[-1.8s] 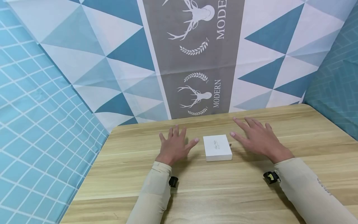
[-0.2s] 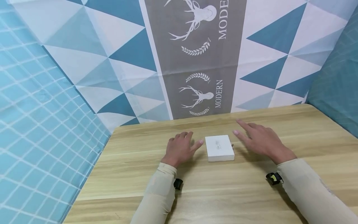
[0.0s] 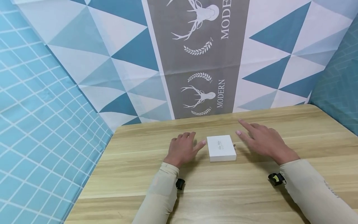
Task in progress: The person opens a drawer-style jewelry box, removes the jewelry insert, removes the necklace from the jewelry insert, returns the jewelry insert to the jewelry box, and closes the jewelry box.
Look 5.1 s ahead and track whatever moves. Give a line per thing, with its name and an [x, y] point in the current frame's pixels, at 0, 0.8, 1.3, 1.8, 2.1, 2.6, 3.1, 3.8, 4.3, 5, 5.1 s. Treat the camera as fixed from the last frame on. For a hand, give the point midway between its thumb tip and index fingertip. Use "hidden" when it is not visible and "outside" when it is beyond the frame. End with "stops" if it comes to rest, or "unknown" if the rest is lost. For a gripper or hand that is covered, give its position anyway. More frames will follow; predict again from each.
left hand: [197, 138] [200, 139] [203, 142] [205, 147] [205, 151] [205, 152] [206, 153] stops
right hand: [237, 126] [237, 127] [237, 129] [236, 133] [235, 135] [233, 138] [233, 141] [233, 144] [233, 145] stops

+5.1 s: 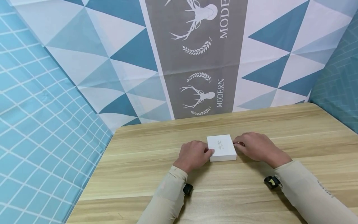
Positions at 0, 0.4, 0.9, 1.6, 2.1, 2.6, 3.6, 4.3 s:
left hand: [207, 155] [206, 156] [207, 155] [210, 148] stops
right hand: [233, 147] [234, 148] [235, 148] [235, 147] [236, 147] [237, 147] [243, 147] [244, 147]

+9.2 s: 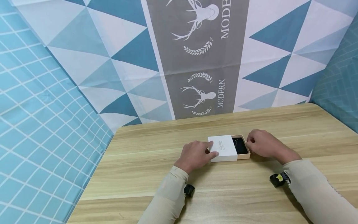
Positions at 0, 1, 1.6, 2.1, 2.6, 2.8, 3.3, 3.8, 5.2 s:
right hand: [247, 146] [247, 145] [247, 144] [247, 144] [248, 144] [248, 144] [249, 143] [249, 143] [255, 143]

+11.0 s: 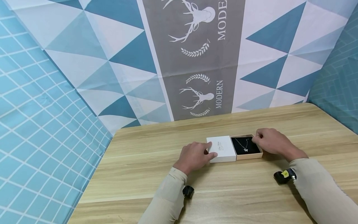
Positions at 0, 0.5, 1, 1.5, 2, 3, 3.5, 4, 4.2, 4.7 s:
right hand: [257, 142] [255, 142] [253, 142] [252, 144] [250, 144] [252, 148] [254, 148] [253, 147] stops

